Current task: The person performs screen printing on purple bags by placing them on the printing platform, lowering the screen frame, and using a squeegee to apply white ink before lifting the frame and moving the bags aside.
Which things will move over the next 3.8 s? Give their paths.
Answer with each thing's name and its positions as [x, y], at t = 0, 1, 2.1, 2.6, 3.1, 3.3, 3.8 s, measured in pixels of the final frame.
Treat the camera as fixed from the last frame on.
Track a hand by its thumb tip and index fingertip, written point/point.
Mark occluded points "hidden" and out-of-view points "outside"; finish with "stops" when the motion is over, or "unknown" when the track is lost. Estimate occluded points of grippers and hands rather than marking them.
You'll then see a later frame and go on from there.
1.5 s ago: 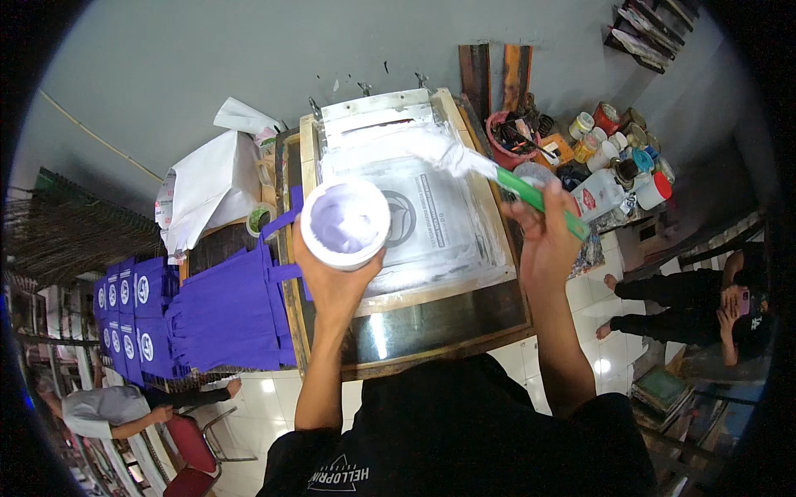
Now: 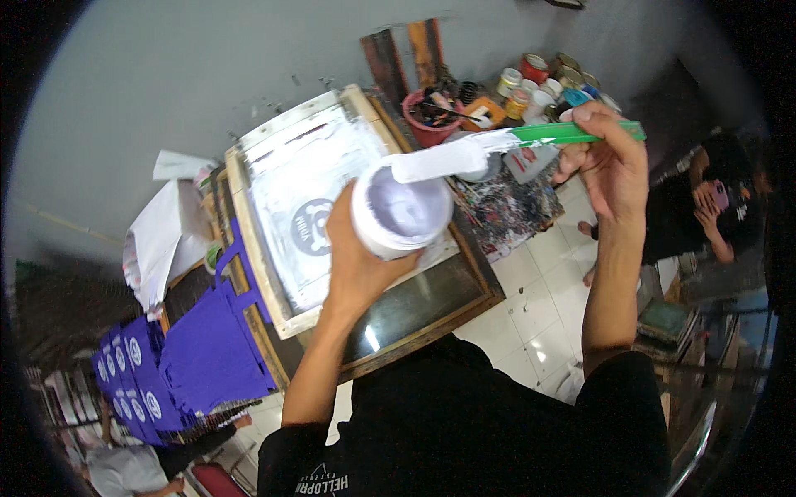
white ink tub: [402, 207] [511, 210] [509, 203] stops
green-handled spatula: [516, 139] [551, 211] [538, 205] stops
metal squeegee: [294, 133] [298, 123] [279, 158] [302, 212] [340, 283] [334, 285] [250, 231]
wooden screen printing frame: [336, 211] [336, 211] [336, 211] [336, 211] [336, 211] [336, 211] [308, 187]
purple tote bag: [246, 267] [246, 267] [246, 267] [246, 267] [246, 267] [246, 267] [280, 307]
left hand: [420, 249]/[365, 178] [314, 118]/[304, 95] [275, 174]/[268, 170] [288, 229]/[284, 223] [313, 305]/[309, 296] [325, 316]/[292, 281] [306, 301]/[241, 283]
right hand: [589, 113]/[568, 115] [499, 219]/[525, 203] [314, 159]/[338, 142] [335, 210]/[361, 191] [374, 280]/[389, 259] [378, 274]/[384, 257] [343, 205]/[346, 181]

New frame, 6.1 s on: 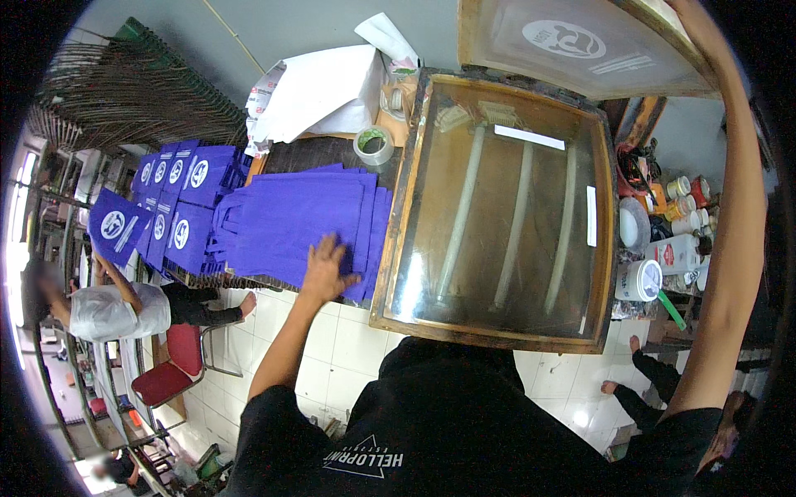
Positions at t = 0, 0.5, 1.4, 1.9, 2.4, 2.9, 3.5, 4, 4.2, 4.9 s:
metal squeegee: hidden hidden hidden hidden [584, 30] [522, 245] [526, 128] [528, 121] [528, 133] [517, 253]
wooden screen printing frame: hidden [583, 44] [554, 30] [558, 30] [572, 77] [534, 186] [529, 189] [534, 185] stops
purple tote bag: [298, 226] [304, 217] [478, 204] [480, 202] [422, 183] stops
left hand: [347, 267]/[341, 242] [327, 234]/[339, 234] [574, 211]/[563, 166] [581, 212]/[565, 165] [577, 158]/[557, 123] [494, 284]/[490, 296] [483, 282]/[489, 287] [509, 135]/[506, 115] [506, 131]/[501, 122] [493, 250]/[491, 241]

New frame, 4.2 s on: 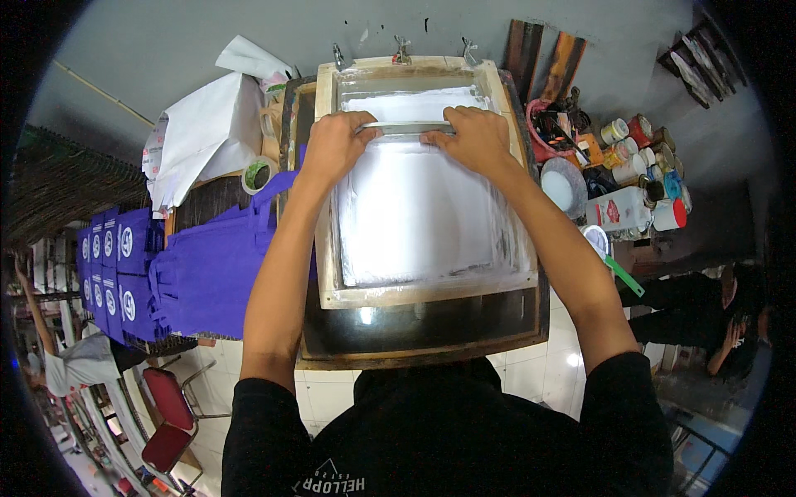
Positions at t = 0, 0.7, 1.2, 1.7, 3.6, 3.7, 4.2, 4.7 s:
metal squeegee: [407, 127] [415, 269] [419, 262] [434, 85] hidden hidden hidden hidden
wooden screen printing frame: [423, 186] [423, 186] [425, 182] [399, 137] [420, 15] stops
purple tote bag: [292, 184] [292, 184] [292, 184] [412, 226] [95, 358] [95, 358] hidden hidden
purple tote bag: [211, 276] [211, 276] [211, 276] [211, 276] [355, 252] [360, 252] [388, 207] [389, 202]
left hand: [378, 133]/[372, 123] [384, 277]/[380, 268] [363, 307]/[257, 269] [347, 267]/[340, 248] [450, 296]/[449, 278] [457, 267]/[454, 242] [486, 197]/[474, 150] [492, 193]/[473, 145]
right hand: [424, 140]/[452, 127] [443, 270]/[468, 258] [484, 264]/[490, 249] [532, 113]/[564, 110] outside unknown

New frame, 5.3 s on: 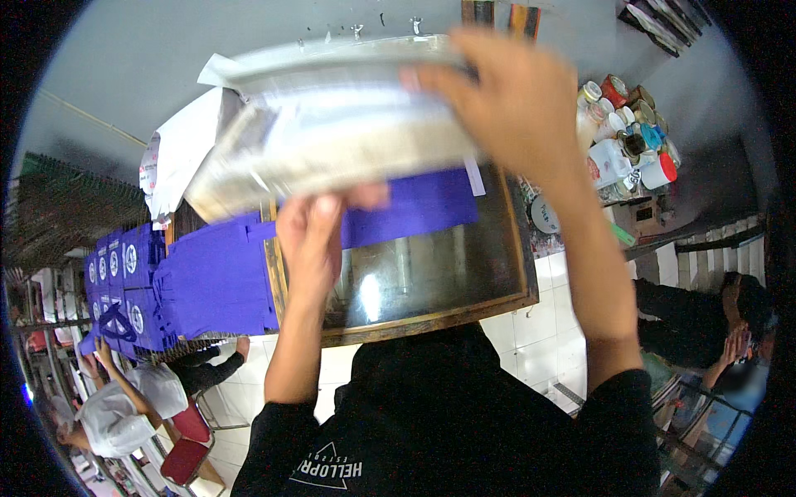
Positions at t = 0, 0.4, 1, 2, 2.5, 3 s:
metal squeegee: [354, 68] [386, 229] [364, 102] [372, 155] [388, 237] [369, 189]
wooden screen printing frame: [354, 118] [386, 166] [390, 165] [387, 162] [387, 162] [377, 135]
left hand: [328, 192]/[357, 176] [385, 272]/[392, 280] [369, 279]/[387, 277] [346, 162]/[338, 153] [357, 257]/[348, 232] [345, 261]/[250, 225]
right hand: [408, 80]/[453, 74] [421, 230]/[446, 216] [384, 103]/[404, 85] [393, 163]/[420, 143] [419, 239]/[437, 224] [442, 197]/[446, 167]

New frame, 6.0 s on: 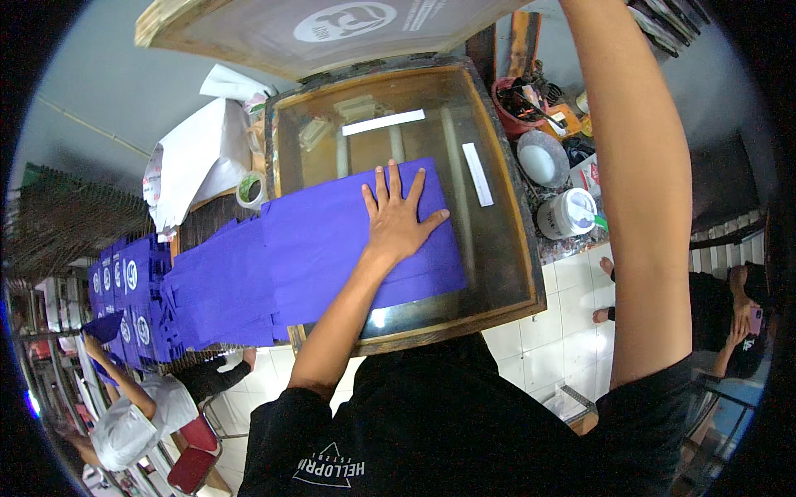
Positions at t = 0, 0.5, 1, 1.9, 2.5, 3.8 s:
metal squeegee: hidden hidden hidden [388, 225] [360, 96] [394, 255]
wooden screen printing frame: [354, 21] [352, 20] [349, 19] [393, 177] stops
purple tote bag: [361, 245] [381, 200] [378, 196] [289, 211] stops
left hand: [444, 210]/[418, 168] [466, 170]/[429, 128] [467, 161]/[427, 122] [390, 290]/[396, 297] [373, 295]/[397, 294] [361, 285]/[329, 242]

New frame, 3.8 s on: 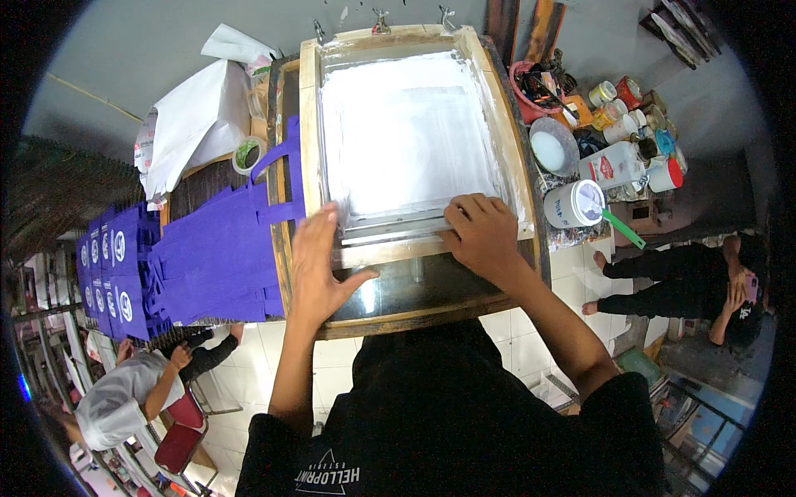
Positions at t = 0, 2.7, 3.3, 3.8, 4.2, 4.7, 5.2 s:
metal squeegee: [403, 230] hidden hidden hidden hidden hidden [415, 129]
wooden screen printing frame: [412, 147] outside outside outside outside outside [412, 126]
purple tote bag: [216, 261] [220, 261] [347, 217] [387, 171] [388, 167] [390, 166] [260, 182]
left hand: [366, 260]/[336, 212] [247, 254]/[248, 250] [433, 199]/[417, 168] [474, 145]/[442, 102] [480, 145]/[447, 103] [480, 136]/[442, 90] [383, 236]/[398, 243]

